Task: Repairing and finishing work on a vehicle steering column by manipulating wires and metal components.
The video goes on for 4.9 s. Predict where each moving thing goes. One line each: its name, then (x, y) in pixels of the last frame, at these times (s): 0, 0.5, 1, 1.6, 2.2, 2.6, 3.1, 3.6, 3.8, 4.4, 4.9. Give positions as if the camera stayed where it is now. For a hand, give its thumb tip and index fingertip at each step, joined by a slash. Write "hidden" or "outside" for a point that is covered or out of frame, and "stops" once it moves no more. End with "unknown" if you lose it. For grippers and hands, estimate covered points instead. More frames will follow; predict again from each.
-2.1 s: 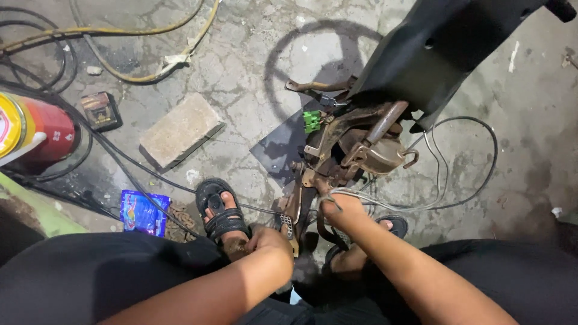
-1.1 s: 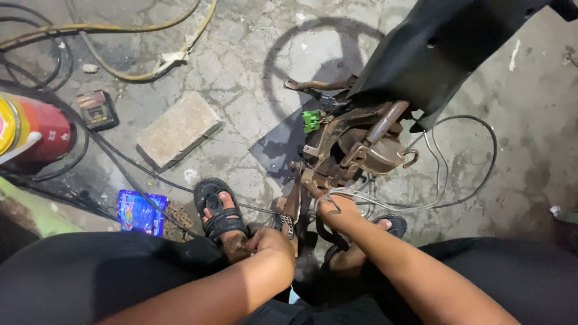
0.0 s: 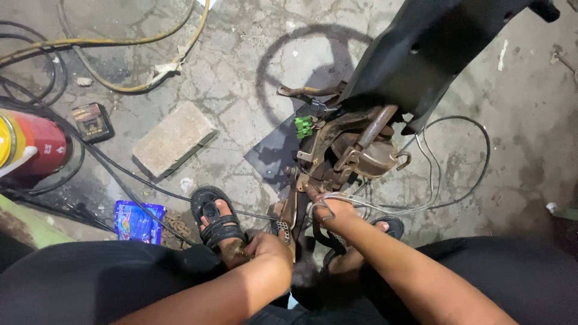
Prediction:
red-handled brass wire brush: (242, 253) (242, 251) (242, 249) (243, 250) (243, 251) (242, 250) (243, 250) (243, 250) (244, 251) (244, 250) (249, 243)
folded reddish-brown sandpaper: (313, 194) (313, 192) (319, 189) (310, 193) (306, 195) (313, 190) (315, 190) (307, 193) (308, 188) (306, 189) (316, 210)
left hand: (277, 266)/(291, 244) (274, 269)/(294, 241) (276, 267)/(293, 240) (277, 267)/(293, 241) (278, 261)/(287, 247) (276, 261)/(289, 242) (276, 267)/(289, 244) (277, 262)/(278, 253) (278, 263)/(287, 246) (275, 264)/(289, 241) (279, 260)/(274, 255)
right hand: (321, 204)/(306, 184) (309, 187)/(315, 192) (319, 200)/(313, 190) (308, 189)/(312, 189) (319, 222)/(300, 188) (318, 204)/(316, 200) (314, 202)/(313, 197) (307, 209)/(302, 184) (312, 194)/(307, 177) (309, 200)/(309, 196) (319, 219)/(315, 222)

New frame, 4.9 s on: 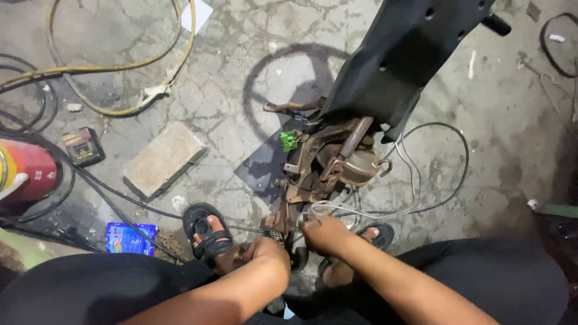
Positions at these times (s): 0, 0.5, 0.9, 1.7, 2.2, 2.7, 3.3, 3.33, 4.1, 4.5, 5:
red-handled brass wire brush: (242, 256) (290, 234) (294, 195) (303, 175) (299, 159) (319, 155) (316, 161) (318, 164) (317, 189) (314, 191) (316, 194)
folded reddish-brown sandpaper: (306, 219) (378, 164) (339, 160) (335, 158) (360, 164) (374, 155) (359, 163) (360, 162) (344, 159) (342, 159) (336, 158)
left hand: (272, 271)/(268, 267) (278, 241)/(273, 236) (306, 188)/(306, 161) (325, 171)/(316, 162) (317, 160)/(319, 154) (333, 156)/(339, 157) (330, 163)/(330, 161) (332, 166)/(331, 163) (322, 184)/(322, 181) (322, 187)/(324, 180) (300, 191)/(326, 178)
right hand: (309, 228)/(306, 231) (380, 179)/(363, 160) (354, 173)/(332, 152) (340, 165)/(329, 160) (366, 164)/(354, 165) (384, 162)/(371, 153) (353, 171)/(345, 167) (353, 170)/(346, 166) (356, 171)/(340, 157) (347, 167)/(336, 157) (340, 162)/(328, 154)

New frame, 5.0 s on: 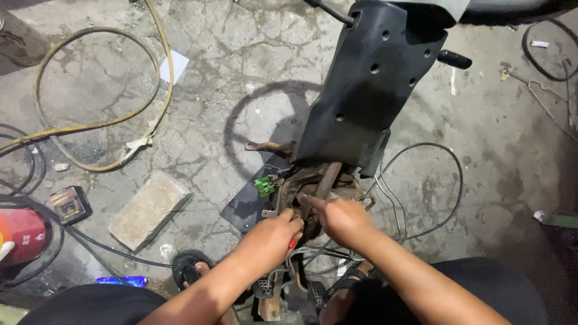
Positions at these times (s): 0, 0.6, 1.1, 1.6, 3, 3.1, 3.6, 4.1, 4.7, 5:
red-handled brass wire brush: (292, 243) (292, 241) (290, 243) (292, 246) (252, 254) (253, 255) hidden hidden hidden (255, 244)
folded reddish-brown sandpaper: (311, 202) (309, 200) (317, 204) (308, 200) (273, 211) stops
left hand: (275, 241)/(302, 223) (278, 241)/(302, 224) (294, 238)/(300, 228) (291, 243)/(298, 235) (235, 255)/(245, 253) (237, 254)/(245, 255) (246, 256)/(250, 257) (243, 251)/(252, 246) (241, 252)/(253, 246) (238, 242)/(248, 239)
right hand: (314, 207)/(304, 197) (315, 208)/(303, 197) (318, 213)/(307, 201) (315, 210)/(303, 197) (278, 217)/(265, 207) (277, 216)/(268, 208) (283, 219)/(265, 204) (269, 221)/(264, 207) (276, 219)/(263, 205) (279, 222)/(264, 209)

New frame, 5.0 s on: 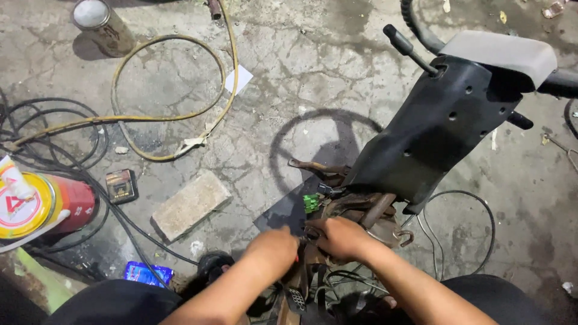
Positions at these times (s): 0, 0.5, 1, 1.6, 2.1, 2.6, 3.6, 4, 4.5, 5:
left hand: (281, 251)/(288, 250) (289, 249)/(300, 239) (281, 252)/(284, 241) (272, 254)/(275, 254) (270, 256)/(273, 256) (273, 255)/(273, 258) (277, 255)/(302, 232) (272, 262)/(305, 229) (265, 259)/(305, 230) (271, 267)/(306, 230)
right hand: (322, 239)/(306, 224) (318, 235)/(304, 220) (324, 237)/(324, 236) (325, 243)/(327, 245) (318, 235)/(303, 225) (317, 232)/(307, 224) (324, 243)/(316, 232) (327, 242)/(331, 244) (327, 242)/(312, 222) (321, 238)/(324, 239)

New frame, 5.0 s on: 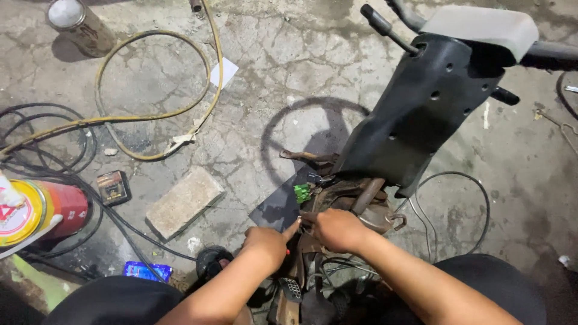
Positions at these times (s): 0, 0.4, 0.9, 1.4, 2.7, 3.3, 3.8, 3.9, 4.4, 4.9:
red-handled brass wire brush: (284, 250) (285, 249) (288, 249) (288, 248) (283, 247) (321, 227) (341, 212) (342, 215) (334, 220) (326, 224)
folded reddish-brown sandpaper: (308, 218) (308, 215) (306, 218) (304, 215) (307, 219) (350, 215) (361, 210) (368, 209) (353, 218) (347, 213)
left hand: (265, 257)/(299, 219) (264, 255)/(299, 219) (277, 256)/(293, 228) (275, 259)/(292, 228) (268, 252)/(299, 222) (332, 227)/(333, 215) (353, 214)/(352, 201) (354, 216)/(352, 204) (343, 222)/(344, 204) (326, 222)/(336, 205)
right hand: (314, 227)/(318, 227) (317, 227)/(318, 223) (311, 224)/(305, 215) (309, 224)/(304, 216) (317, 238)/(314, 227) (371, 233)/(344, 207) (383, 221)/(359, 198) (384, 221)/(361, 203) (365, 240)/(350, 214) (354, 224)/(339, 206)

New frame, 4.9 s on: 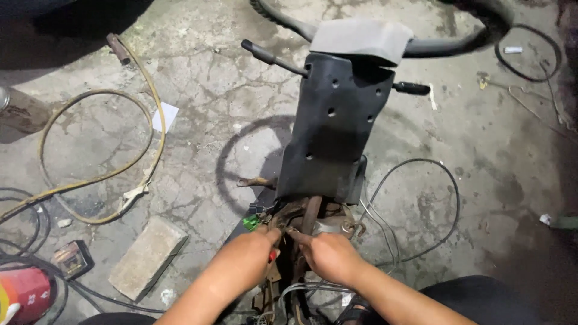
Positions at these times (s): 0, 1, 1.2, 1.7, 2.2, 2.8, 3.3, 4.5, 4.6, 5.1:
red-handled brass wire brush: (270, 255) (256, 237) (255, 244) (281, 245) (278, 235) (279, 248) (269, 230) (265, 243) (265, 243) (267, 226)
folded reddish-brown sandpaper: (297, 236) (305, 234) (310, 244) (317, 233) (312, 238) (318, 240) (309, 223) (317, 229) (313, 233) (310, 240)
left hand: (269, 254)/(279, 232) (296, 242)/(291, 220) (294, 252)/(289, 240) (314, 262)/(310, 229) (310, 243)/(309, 227) (312, 255)/(307, 235) (306, 237)/(299, 226) (292, 244)/(310, 220) (293, 239)/(315, 226) (300, 221)/(296, 203)
right hand: (306, 245)/(290, 229) (302, 242)/(308, 240) (303, 252)/(305, 245) (317, 244)/(313, 225) (312, 240)/(315, 227) (323, 242)/(324, 240) (322, 233)/(325, 227) (323, 231)/(323, 218) (331, 226)/(316, 217) (315, 231)/(304, 231)

